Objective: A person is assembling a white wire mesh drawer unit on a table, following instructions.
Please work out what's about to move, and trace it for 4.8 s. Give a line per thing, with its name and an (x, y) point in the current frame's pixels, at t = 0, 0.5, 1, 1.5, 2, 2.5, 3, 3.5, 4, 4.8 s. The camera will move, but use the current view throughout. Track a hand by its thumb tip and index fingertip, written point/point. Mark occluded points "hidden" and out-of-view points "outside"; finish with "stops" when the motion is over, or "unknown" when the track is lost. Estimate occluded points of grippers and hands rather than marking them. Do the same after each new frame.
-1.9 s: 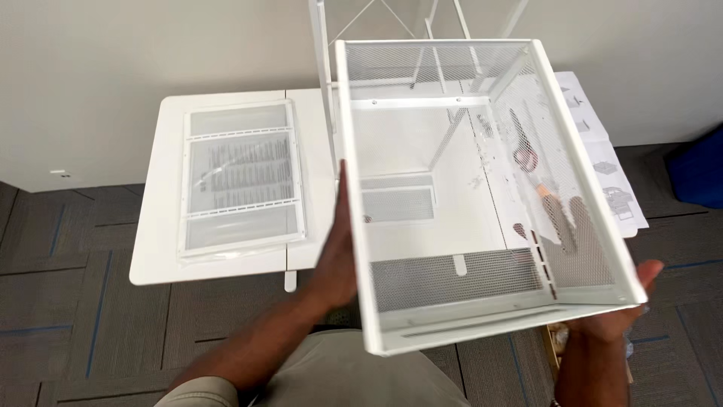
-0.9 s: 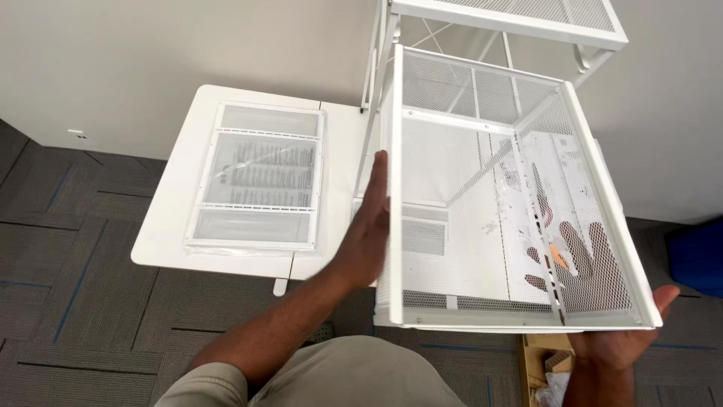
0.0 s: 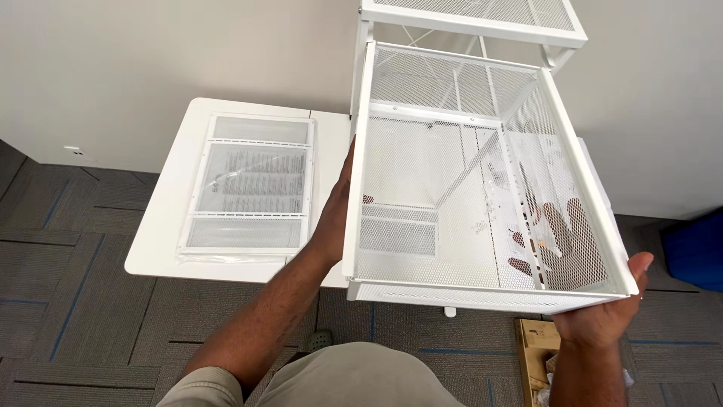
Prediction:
white mesh drawer: (469, 187) (467, 183) (465, 156) (457, 133) (450, 94) (445, 67) (441, 64) (441, 70) stops
left hand: (381, 190)/(357, 136) (376, 176)/(363, 128) (364, 143)/(361, 110) (351, 111)/(358, 104) (374, 134)/(364, 115) (374, 89)/(355, 66) (375, 80)/(360, 72) (351, 102)/(346, 89) (353, 199)/(356, 195) (238, 261)/(228, 259)
right hand: (648, 256)/(582, 206) (646, 252)/(575, 200) (636, 233)/(560, 171) (544, 203)/(547, 159) (517, 138)/(532, 133) (514, 101)/(561, 82) (515, 96)/(528, 93) (503, 126)/(522, 111) (501, 206)/(505, 198) (394, 276)/(393, 271)

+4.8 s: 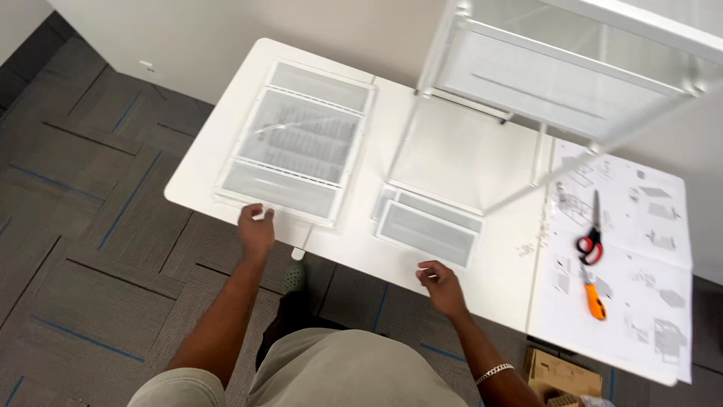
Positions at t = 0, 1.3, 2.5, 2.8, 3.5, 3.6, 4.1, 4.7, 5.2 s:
foldable white mesh panel: (298, 138) (283, 116) (263, 99) (264, 106) (300, 141) (296, 147) (314, 166) (314, 144) (314, 144)
clear plastic bag: (297, 142) (278, 116) (252, 97) (250, 104) (106, 103) (81, 95) (7, 33) (224, 147) (437, 368)
left hand: (269, 212)/(260, 206) (209, 159)/(214, 158) (170, 130)/(187, 147) (181, 108)/(187, 111) (17, 67)/(18, 57) outside outside/(14, 3) (230, 124)/(245, 124) (428, 335)/(443, 305)
right hand: (419, 271)/(419, 265) (356, 197)/(357, 189) (316, 113)/(315, 105) (320, 110)/(312, 107) (347, 135)/(348, 133) (343, 137)/(344, 136) (354, 169)/(363, 169) (239, 203)/(273, 189) (441, 389)/(458, 385)

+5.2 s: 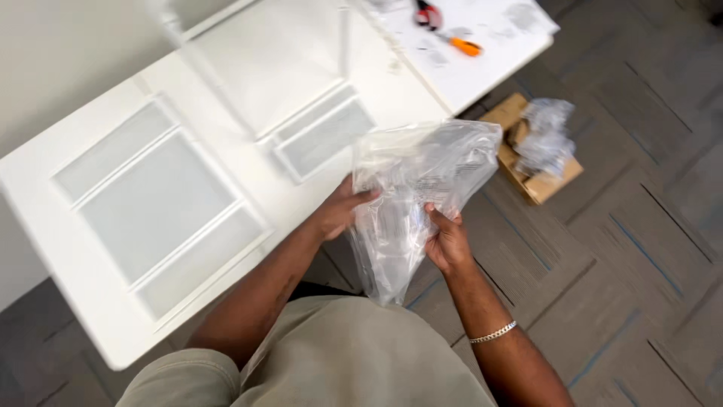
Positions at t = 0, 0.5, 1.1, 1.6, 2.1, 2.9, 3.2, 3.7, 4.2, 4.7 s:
foldable white mesh panel: (160, 209) (160, 209) (160, 209) (160, 209) (160, 209) (160, 209) (160, 209) (160, 209) (240, 163) (237, 161)
clear plastic bag: (409, 198) (494, 163) (542, 131) (534, 132) (546, 100) (480, 76) stops
left hand: (379, 192)/(366, 167) (469, 151)/(466, 138) (510, 138)/(502, 132) (506, 119)/(502, 118) (531, 95)/(524, 91) (476, 111)/(481, 112) (398, 178)/(396, 176) (314, 225)/(315, 221) (292, 225)/(292, 233) (277, 227)/(282, 228)
right hand: (426, 204)/(430, 189) (525, 188)/(532, 172) (586, 121)/(576, 133) (563, 144)/(563, 142) (558, 130)/(560, 131) (519, 82)/(513, 77) (444, 116)/(438, 117) (349, 149)/(341, 152) (231, 109)/(224, 101) (197, 109)/(189, 90)

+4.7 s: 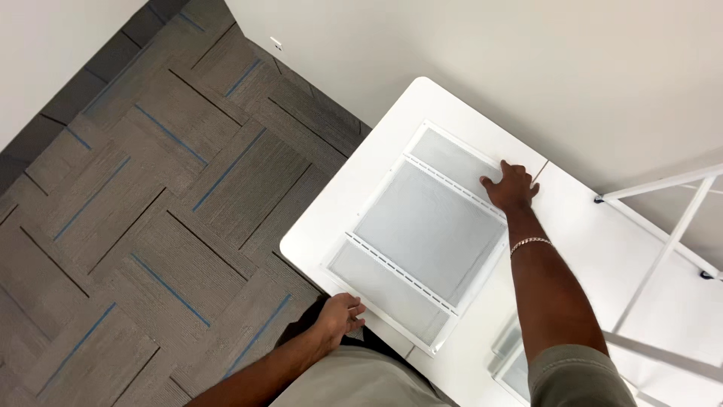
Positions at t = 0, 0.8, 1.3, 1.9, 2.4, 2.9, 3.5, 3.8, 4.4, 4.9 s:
foldable white mesh panel: (427, 234) (430, 194) (440, 162) (405, 241) (405, 245) (401, 240) stops
left hand: (355, 296)/(357, 299) (320, 208)/(321, 204) (310, 152)/(265, 117) (364, 203)/(346, 150) (375, 207)/(371, 161) (426, 305)/(461, 264) stops
right hand: (482, 178)/(503, 162) (579, 175)/(577, 187) (645, 220)/(595, 202) (470, 307)/(474, 315) (467, 308)/(471, 314) (468, 305)/(472, 309) (467, 310)/(474, 317) (467, 311)/(472, 315) (441, 295)/(450, 297) (437, 297)/(449, 292)

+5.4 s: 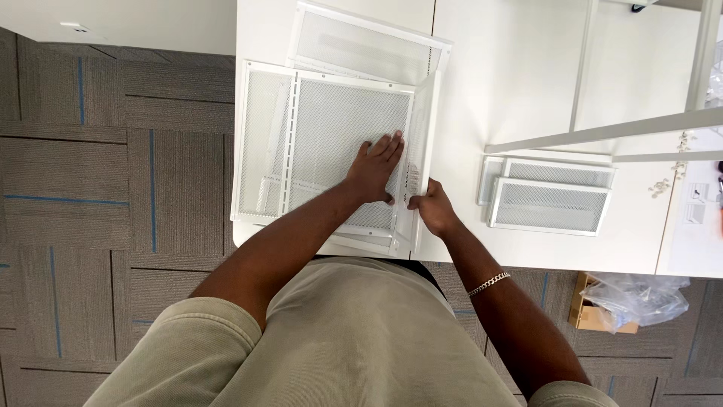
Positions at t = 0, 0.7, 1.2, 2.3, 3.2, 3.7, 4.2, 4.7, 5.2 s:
left hand: (392, 201)/(403, 143) (393, 200)/(403, 144) (254, 163)/(222, 153) (257, 140)/(235, 142) (275, 146)/(272, 128) (281, 140)/(272, 121) (290, 131)/(293, 128) (284, 128)/(287, 124) (277, 119)/(265, 104)
right hand: (409, 208)/(399, 185) (404, 200)/(402, 179) (345, 192)/(340, 153) (299, 194)/(291, 138) (301, 194)/(293, 140) (299, 191)/(290, 136) (300, 189)/(293, 134) (302, 187)/(295, 133) (317, 194)/(324, 152)

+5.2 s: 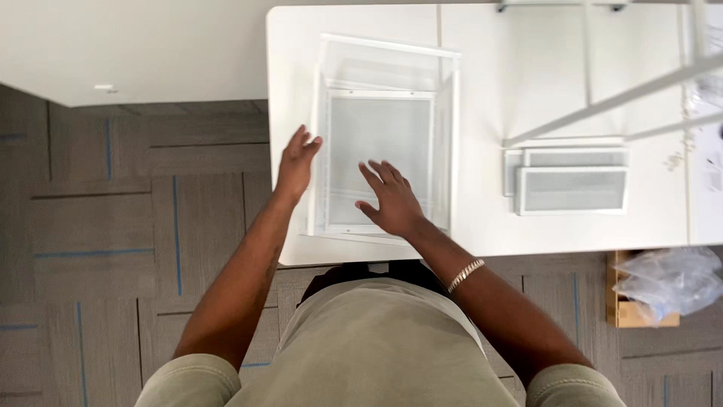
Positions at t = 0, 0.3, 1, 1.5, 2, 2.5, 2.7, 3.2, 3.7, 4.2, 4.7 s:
small white plastic fasteners: hidden hidden (680, 163) (680, 163) (680, 163) (671, 160) (672, 160) (674, 160) (695, 158) hidden hidden
left hand: (320, 137)/(303, 128) (399, 169)/(394, 147) (619, 278)/(617, 277) (680, 211)/(674, 202) (675, 163)/(671, 159) (667, 162)/(663, 162) (669, 160)/(662, 160) (669, 159)/(662, 160) (689, 156)/(692, 159) (620, 208)/(620, 207) (466, 199)/(463, 198)
right hand: (358, 203)/(361, 165) (443, 228)/(445, 215) (624, 320)/(619, 312) outside/(714, 250) (692, 168)/(683, 162) (677, 164)/(672, 163) (678, 165)/(673, 165) (689, 165)/(690, 164) (678, 165)/(676, 163) (692, 173)/(690, 170) (495, 194)/(491, 193)

